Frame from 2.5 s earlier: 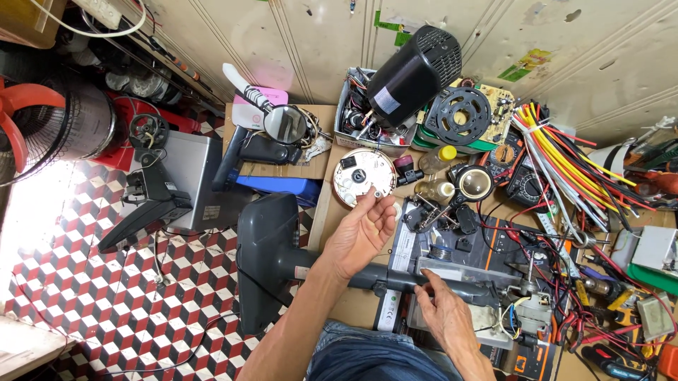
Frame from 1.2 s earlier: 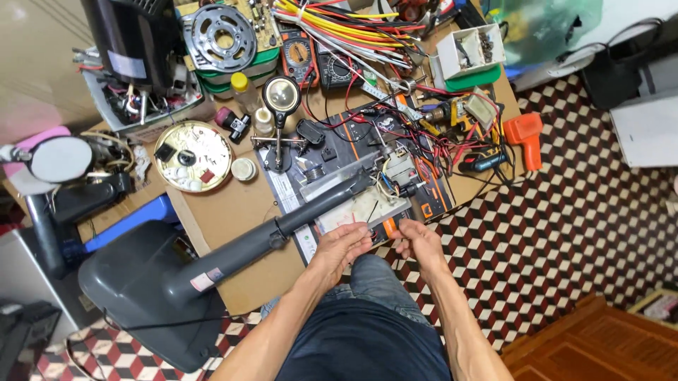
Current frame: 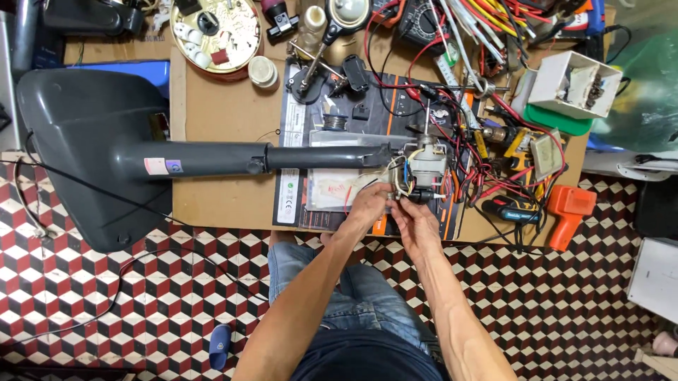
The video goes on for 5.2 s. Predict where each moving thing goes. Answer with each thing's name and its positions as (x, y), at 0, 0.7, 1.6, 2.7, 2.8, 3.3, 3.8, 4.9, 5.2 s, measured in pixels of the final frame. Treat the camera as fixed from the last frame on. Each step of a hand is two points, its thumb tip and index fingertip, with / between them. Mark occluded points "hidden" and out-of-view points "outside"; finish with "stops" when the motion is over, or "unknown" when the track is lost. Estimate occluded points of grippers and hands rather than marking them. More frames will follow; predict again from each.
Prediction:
dark grey fan stand with exposed motor: (207, 159) (206, 156) (210, 156) (212, 154) (212, 154) (214, 158) (207, 167) (208, 185) (211, 188)
left hand: (383, 189)/(394, 188) (392, 188)/(394, 189) (395, 190)/(396, 190) (403, 188)/(399, 191) (402, 186)/(399, 191) (402, 184)/(400, 187) (398, 183)/(394, 191) (380, 195)/(381, 202) (380, 193)/(381, 200)
right hand: (404, 199)/(404, 198) (406, 198)/(404, 198) (438, 188)/(431, 185) (449, 184)/(439, 185) (448, 184)/(437, 186) (448, 176)/(440, 182) (447, 173)/(440, 182) (428, 218)/(448, 202) (416, 228)/(432, 191)

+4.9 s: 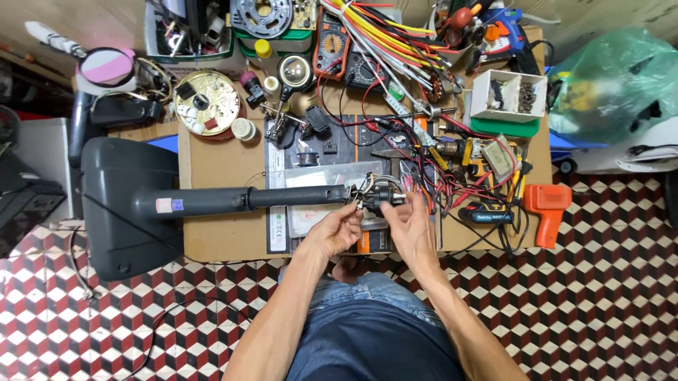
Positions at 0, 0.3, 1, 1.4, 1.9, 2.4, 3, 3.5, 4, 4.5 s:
dark grey fan stand with exposed motor: (207, 201) (209, 205) (216, 206) (218, 204) (211, 210) (214, 205) (232, 198) (234, 195) (225, 195) (222, 196)
left hand: (354, 202)/(356, 209) (353, 200)/(356, 206) (349, 205)/(352, 208) (361, 215)/(358, 206) (357, 207)/(347, 192) (356, 182)/(348, 169) (362, 175)/(357, 166) (358, 175)/(356, 168) (361, 166)/(360, 160) (360, 166)/(356, 161)
right hand: (384, 206)/(405, 194) (379, 218)/(384, 182) (380, 221)/(385, 185) (380, 215)/(385, 183) (377, 206)/(383, 171) (379, 193)/(382, 160) (385, 180)/(385, 149) stops

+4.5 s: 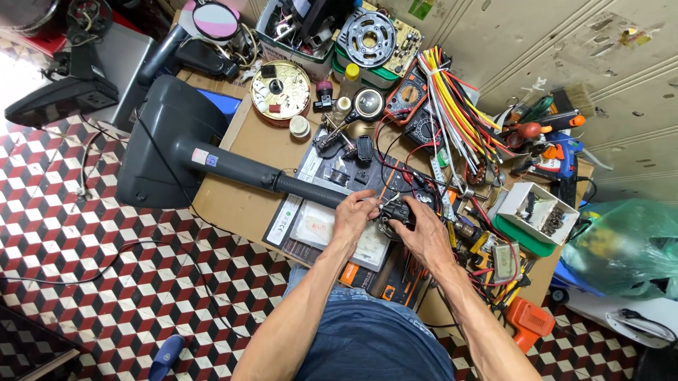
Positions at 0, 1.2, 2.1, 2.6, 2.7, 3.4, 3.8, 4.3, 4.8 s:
dark grey fan stand with exposed motor: (239, 168) (238, 165) (240, 165) (242, 163) (242, 162) (243, 165) (255, 169) (265, 179) (270, 182)
left hand: (375, 200)/(373, 193) (379, 200)/(377, 202) (371, 201)/(375, 203) (373, 205)/(376, 202) (373, 205)/(379, 199) (373, 205)/(377, 204) (375, 207)/(376, 207) (375, 214)/(377, 210) (374, 217)/(374, 210)
right hand: (393, 224)/(406, 197) (392, 222)/(408, 195) (392, 221)/(408, 195) (393, 221)/(408, 195) (394, 223)/(408, 195) (394, 223)/(410, 196) (396, 228)/(413, 200) (428, 249)/(450, 228) (498, 267)/(534, 253)

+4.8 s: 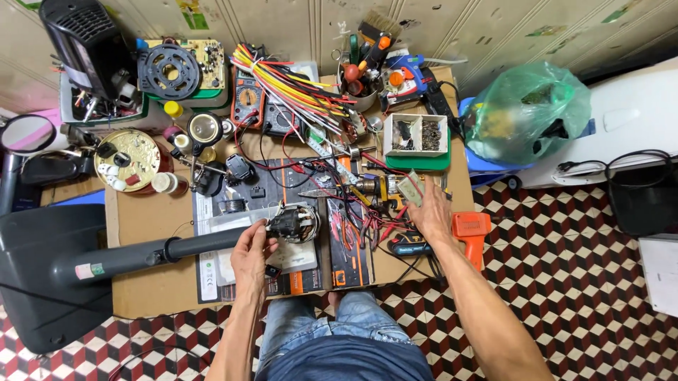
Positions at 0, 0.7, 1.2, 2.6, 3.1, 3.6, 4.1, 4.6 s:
dark grey fan stand with exposed motor: (129, 258) (129, 252) (121, 248) (108, 243) (106, 242) (109, 245) (115, 245) (111, 239)
yellow and black cordless drill: (394, 192) (394, 192) (404, 186) (402, 180) (403, 181) (404, 178) (371, 214) (359, 227)
small clear plastic box with yellowish contents: (410, 190) (335, 215) stops
left hand: (261, 229)/(264, 221) (259, 224)/(262, 218) (258, 218)/(262, 211) (251, 211)/(255, 204) (251, 209)/(257, 203) (254, 213)/(258, 205) stops
right hand: (407, 205)/(430, 175) (393, 210)/(397, 206) (416, 195)/(415, 198) (401, 199)/(414, 194) (406, 204)/(407, 206) (391, 204)/(409, 198) (389, 227)/(383, 193) (393, 234)/(381, 206)

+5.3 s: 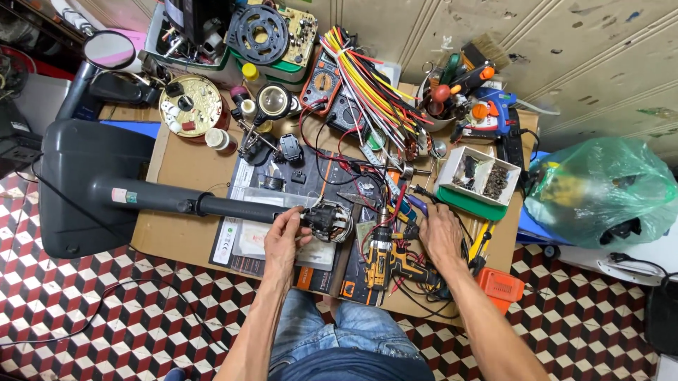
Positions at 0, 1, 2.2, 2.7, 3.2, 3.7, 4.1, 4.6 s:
dark grey fan stand with exposed motor: (162, 198) (160, 206) (155, 204) (146, 205) (135, 203) (112, 198) (122, 195) (122, 195)
yellow and black cordless drill: (388, 260) (464, 247) (476, 226) (333, 220) (298, 202) (304, 200) (305, 198) (300, 194)
left hand: (296, 216)/(302, 209) (295, 212)/(301, 206) (296, 213)/(301, 205) (300, 213)/(305, 206) (288, 215)/(304, 208) (272, 222)/(281, 202) (313, 239)/(291, 201) (312, 211)/(307, 200)
right hand: (431, 224)/(430, 213) (438, 267)/(448, 248) (445, 211)/(478, 205) (309, 239)/(325, 223) (286, 219)/(306, 189) (289, 214)/(309, 197) (292, 216)/(309, 193) (300, 212)/(319, 187)

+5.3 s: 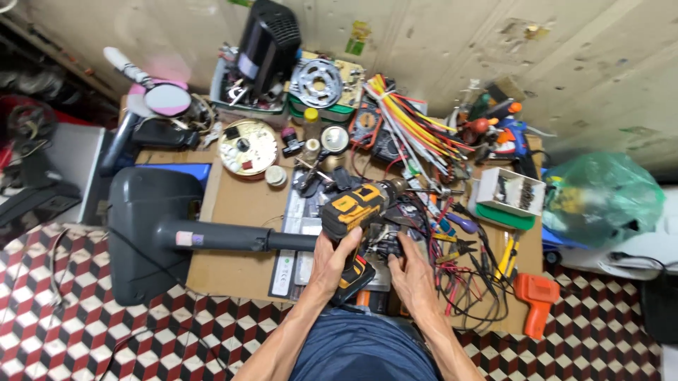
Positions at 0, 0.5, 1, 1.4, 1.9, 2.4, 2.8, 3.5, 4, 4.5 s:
yellow and black cordless drill: (355, 215) (284, 232) (276, 243) (273, 243) (272, 246) (276, 247) (279, 245) (280, 245) (280, 245) (276, 240)
left hand: (357, 231)/(362, 216) (265, 221)/(296, 228) (255, 226)/(282, 237) (268, 230)/(282, 249) (283, 251)/(286, 249) (288, 252)/(291, 252) (289, 251)/(292, 253) (290, 250)/(293, 253) (290, 249)/(292, 250) (293, 250)/(296, 256)
right hand: (393, 252)/(401, 232) (389, 248)/(400, 226) (391, 247)/(400, 230) (382, 246)/(392, 227) (379, 251)/(396, 229) (374, 252)/(397, 229) (383, 253)/(395, 233) stops

